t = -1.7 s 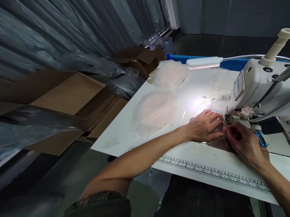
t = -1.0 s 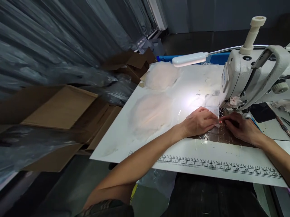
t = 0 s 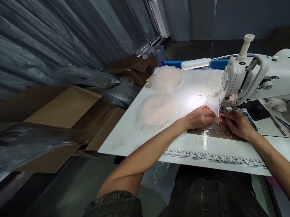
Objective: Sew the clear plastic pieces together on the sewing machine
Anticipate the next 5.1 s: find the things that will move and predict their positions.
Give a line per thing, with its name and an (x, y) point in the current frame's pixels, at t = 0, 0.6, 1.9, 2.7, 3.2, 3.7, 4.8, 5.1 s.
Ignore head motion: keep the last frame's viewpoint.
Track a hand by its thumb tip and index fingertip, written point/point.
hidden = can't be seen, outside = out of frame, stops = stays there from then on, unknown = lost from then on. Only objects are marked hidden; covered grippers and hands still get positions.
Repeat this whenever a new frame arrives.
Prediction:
left hand: (213, 117)/(213, 121) (216, 122)/(214, 124) (214, 126)/(213, 126) (214, 119)/(215, 117) (216, 120)/(216, 116) (216, 119)/(218, 115) stops
right hand: (226, 119)/(219, 115) (222, 122)/(216, 116) (224, 128)/(216, 125) (224, 129)/(217, 125) (224, 129)/(217, 125) (223, 126)/(217, 123) stops

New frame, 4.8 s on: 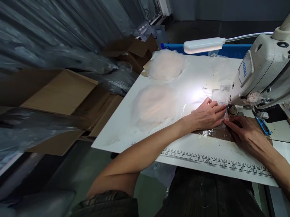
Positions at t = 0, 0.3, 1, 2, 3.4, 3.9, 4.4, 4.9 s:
sheer translucent piece: (220, 119) (220, 119) (220, 117) (221, 120) (221, 117) (221, 114) (220, 110) (221, 111)
left hand: (224, 118)/(225, 112) (225, 119)/(224, 112) (225, 118)/(225, 111) (221, 122)/(221, 121) (221, 127)/(221, 127) (219, 128)/(221, 128) (220, 126)/(223, 122) (223, 122)/(225, 120)
right hand: (231, 127)/(223, 121) (231, 127)/(224, 122) (232, 127)/(225, 122) (234, 126)/(224, 122) (234, 126)/(226, 121) (233, 126)/(225, 121) (232, 122)/(226, 115) (243, 120)/(237, 120)

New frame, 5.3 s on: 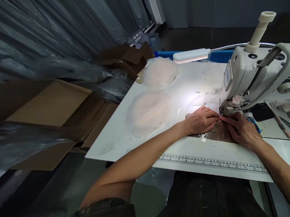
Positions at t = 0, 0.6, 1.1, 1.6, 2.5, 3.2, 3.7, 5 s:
sheer translucent piece: (214, 112) (214, 111) (214, 111) (214, 110) (213, 107) (212, 103) (211, 101) (204, 84)
left hand: (216, 121)/(218, 120) (216, 121)/(218, 121) (216, 121)/(218, 121) (217, 123)/(218, 123) (216, 123)/(217, 119) (217, 122)/(218, 115) (217, 123)/(219, 110) (205, 89)/(209, 81)
right hand: (228, 124)/(220, 117) (232, 121)/(222, 116) (229, 122)/(220, 117) (229, 124)/(220, 119) (226, 124)/(220, 117) (233, 113)/(229, 119) (234, 115)/(236, 117) (233, 121)/(229, 118)

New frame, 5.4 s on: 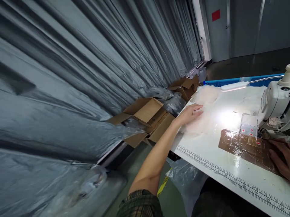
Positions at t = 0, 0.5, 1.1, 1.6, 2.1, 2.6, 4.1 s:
sheer translucent piece: hidden (198, 121) (228, 146) (231, 146) (262, 179) (234, 133) (251, 150)
left hand: (202, 112)/(204, 107) (198, 119)/(199, 120) (234, 153)/(230, 154) (230, 132)/(230, 133) (275, 170)/(268, 168) (229, 126)/(232, 121) (255, 140)/(254, 142)
right hand: (270, 149)/(266, 142) (270, 149)/(265, 141) (269, 148)/(266, 141) (269, 147)/(266, 141) (273, 153)/(256, 143) (270, 149)/(268, 147) (262, 148)/(261, 150)

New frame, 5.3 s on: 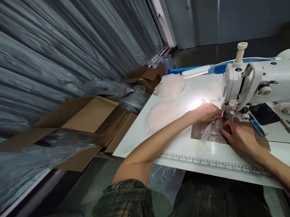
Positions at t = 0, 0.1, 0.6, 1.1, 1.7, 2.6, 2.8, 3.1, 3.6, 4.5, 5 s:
sheer translucent piece: (212, 128) (211, 126) (215, 126) (215, 128) (217, 131) stops
left hand: (218, 115)/(217, 117) (220, 115)/(219, 114) (216, 132)/(212, 135) (218, 128)/(215, 130) (218, 134)/(220, 133) (218, 134)/(218, 134) (219, 134)/(219, 133) (217, 133)/(218, 133) (218, 130)/(219, 129) (219, 137)/(219, 134) (219, 134)/(219, 134)
right hand: (223, 128)/(225, 129) (223, 127)/(222, 124) (227, 128)/(221, 123) (231, 137)/(221, 133) (232, 133)/(222, 135) (230, 130)/(221, 127) (230, 130)/(221, 127) (229, 129)/(221, 127) (233, 136)/(223, 134) (230, 130)/(220, 127) (230, 131)/(221, 127)

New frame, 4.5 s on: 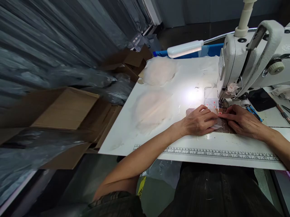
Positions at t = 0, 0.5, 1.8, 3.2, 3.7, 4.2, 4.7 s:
sheer translucent piece: (214, 122) (214, 122) (212, 121) (213, 114) stops
left hand: (215, 127)/(215, 123) (215, 124)/(215, 123) (216, 131)/(210, 118) (216, 115)/(217, 107) (215, 114)/(217, 105) (215, 114)/(217, 106) (215, 118)/(214, 114)
right hand: (227, 119)/(216, 116) (226, 120)/(217, 116) (227, 124)/(218, 124) (226, 120)/(217, 116) stops

